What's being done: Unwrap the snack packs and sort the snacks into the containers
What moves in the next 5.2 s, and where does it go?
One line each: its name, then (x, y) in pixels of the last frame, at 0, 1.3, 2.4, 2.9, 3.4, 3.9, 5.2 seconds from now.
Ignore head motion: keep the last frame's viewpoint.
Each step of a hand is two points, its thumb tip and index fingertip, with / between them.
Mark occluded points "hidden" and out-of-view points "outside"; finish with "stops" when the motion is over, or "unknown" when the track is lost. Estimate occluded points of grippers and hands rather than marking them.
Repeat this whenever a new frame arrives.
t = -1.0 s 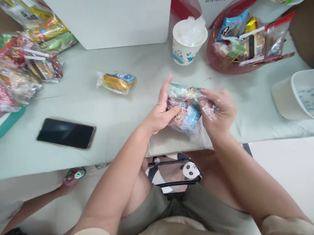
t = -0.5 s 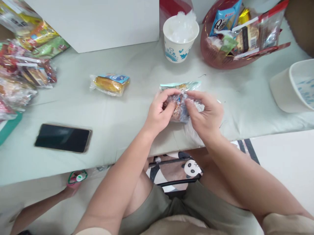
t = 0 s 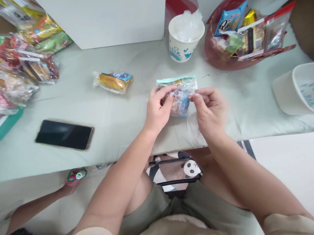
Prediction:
clear plastic wrap: (179, 97) hidden (167, 94) (164, 92) (159, 88) (154, 84) (170, 108)
blue snack packet: (183, 103) hidden (175, 101) (174, 98) (169, 92) (163, 84) (178, 97)
brown snack packet: (170, 103) hidden (163, 99) (159, 99) (155, 96) (151, 93) (163, 97)
mint green snack packet: (177, 84) hidden (167, 82) (161, 81) (154, 74) (146, 67) (172, 73)
white utility knife: hidden (202, 93) (180, 111) (173, 114) (166, 118) (199, 104) (220, 91)
right hand: (193, 93)/(191, 93) (202, 98)/(204, 98) (175, 111)/(173, 116) (169, 116)/(168, 120) (162, 124)/(163, 128) (208, 97)/(203, 102) (185, 124)/(179, 129)

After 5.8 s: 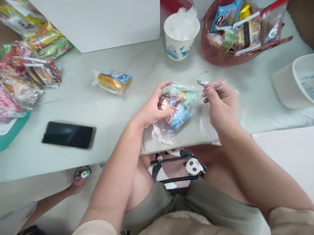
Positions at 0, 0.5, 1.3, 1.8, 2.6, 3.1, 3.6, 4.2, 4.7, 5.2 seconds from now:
clear plastic wrap: (181, 108) (179, 101) (178, 94) (181, 97) (168, 96) (167, 100) (168, 108) (164, 110) (170, 121) (170, 121)
blue snack packet: (180, 116) (180, 113) (191, 113) (191, 113) (191, 113) (191, 113) (191, 113) (191, 113) (188, 115) (195, 104)
brown snack packet: (166, 106) (167, 105) (162, 105) (162, 105) (169, 104) (169, 120) (169, 120) (169, 120) (169, 123) (153, 103)
mint green snack packet: (184, 97) (179, 90) (174, 93) (174, 93) (174, 93) (174, 93) (174, 93) (174, 93) (174, 93) (172, 104)
left hand: (174, 111)/(173, 84) (171, 103)/(169, 83) (144, 98)/(150, 93) (162, 102)/(163, 91) (181, 128)/(184, 115) (172, 131)/(173, 130) (170, 137)/(174, 140) (164, 146)/(164, 153) (172, 131)/(174, 114) (162, 111)/(159, 96)
right hand: (204, 88)/(203, 91) (200, 102)/(194, 90) (207, 105)/(202, 110) (196, 114)/(182, 100) (211, 111)/(204, 115) (210, 115)/(205, 119) (212, 114)/(207, 117) (215, 112)/(209, 115) (186, 119)/(183, 107) (193, 113)/(189, 98)

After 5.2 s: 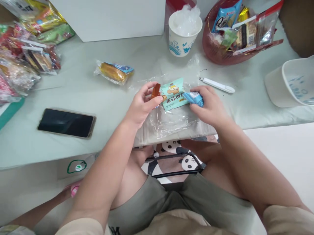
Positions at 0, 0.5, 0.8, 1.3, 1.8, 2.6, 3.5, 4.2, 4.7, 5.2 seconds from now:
clear plastic wrap: (169, 114) (169, 114) (169, 114) (169, 114) (169, 114) (169, 114) (169, 114) (176, 109) (178, 100) (168, 90)
blue snack packet: (194, 99) (185, 104) (186, 104) (229, 78) (222, 70) outside (227, 15) (235, 16) stops
brown snack packet: (156, 91) (154, 86) (125, 78) (163, 83) (198, 80) outside hidden (250, 26) stops
mint green snack packet: (173, 95) (171, 86) (163, 65) (200, 84) (207, 68) outside (217, 32) (220, 30) stops
left hand: (164, 101)/(161, 88) (158, 94)/(158, 83) (124, 80)/(137, 72) (158, 81)/(171, 81) unknown
right hand: (192, 107)/(189, 92) (187, 109)/(183, 97) (187, 109)/(184, 97) (228, 81)/(221, 63) (218, 88)/(215, 68) (287, 3)/outside (222, 23)/(231, 31) (194, 97)/(197, 85) (217, 91)/(222, 81) (191, 106)/(185, 95)

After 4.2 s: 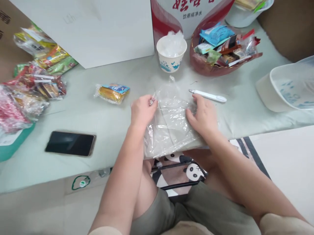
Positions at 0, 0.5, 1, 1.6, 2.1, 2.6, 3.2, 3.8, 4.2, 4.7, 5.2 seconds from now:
clear plastic wrap: (171, 123) (172, 116) (163, 104) (168, 111) (184, 103) (177, 108) (176, 109) (176, 111) (172, 112) (183, 117) (174, 114)
left hand: (156, 101)/(155, 101) (136, 93)/(132, 101) (130, 95)/(131, 99) (135, 103)/(138, 102) (155, 123)/(156, 105) (144, 108)/(144, 116) (144, 110)/(139, 113) (167, 128)/(165, 106) (157, 116)/(161, 117) (150, 114)/(147, 106) (147, 107)/(142, 105)
right hand: (188, 109)/(190, 97) (209, 102)/(212, 93) (186, 118)/(179, 108) (186, 123)/(182, 126) (221, 92)/(214, 106) (210, 98)/(208, 101) (212, 101)/(216, 92) (193, 110)/(194, 98) (188, 122)/(185, 113) (216, 101)/(224, 104) (196, 111)/(200, 109)

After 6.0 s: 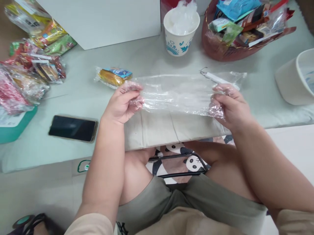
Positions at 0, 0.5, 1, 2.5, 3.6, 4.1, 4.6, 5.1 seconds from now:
clear plastic wrap: (178, 94) (173, 102) (164, 101) (181, 118) (188, 114) (191, 113) (187, 109) (184, 113)
right hand: (211, 99)/(215, 93) (204, 96)/(206, 107) (189, 124)/(191, 115) (190, 110)/(192, 119) (191, 118)/(187, 119) (190, 130)/(185, 136) (181, 119)/(180, 124) (186, 134)/(183, 138)

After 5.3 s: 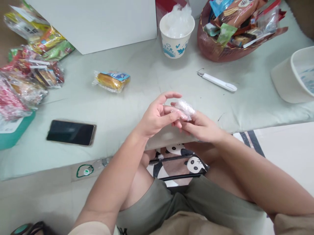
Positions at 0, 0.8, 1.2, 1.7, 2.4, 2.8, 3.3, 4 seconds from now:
clear plastic wrap: (184, 110) (167, 108) (176, 108) (180, 111) (173, 18) hidden hidden hidden
left hand: (185, 115)/(182, 98) (177, 110)/(176, 103) (186, 110)/(178, 108) (184, 112)/(181, 114) (153, 90)/(154, 98) (153, 91)/(154, 99) (154, 91)/(155, 99) (121, 88)/(112, 74)
right hand: (179, 127)/(176, 127) (187, 108)/(181, 112) (179, 107)/(179, 108) (177, 110)/(180, 111) (176, 20)/(173, 13) unknown

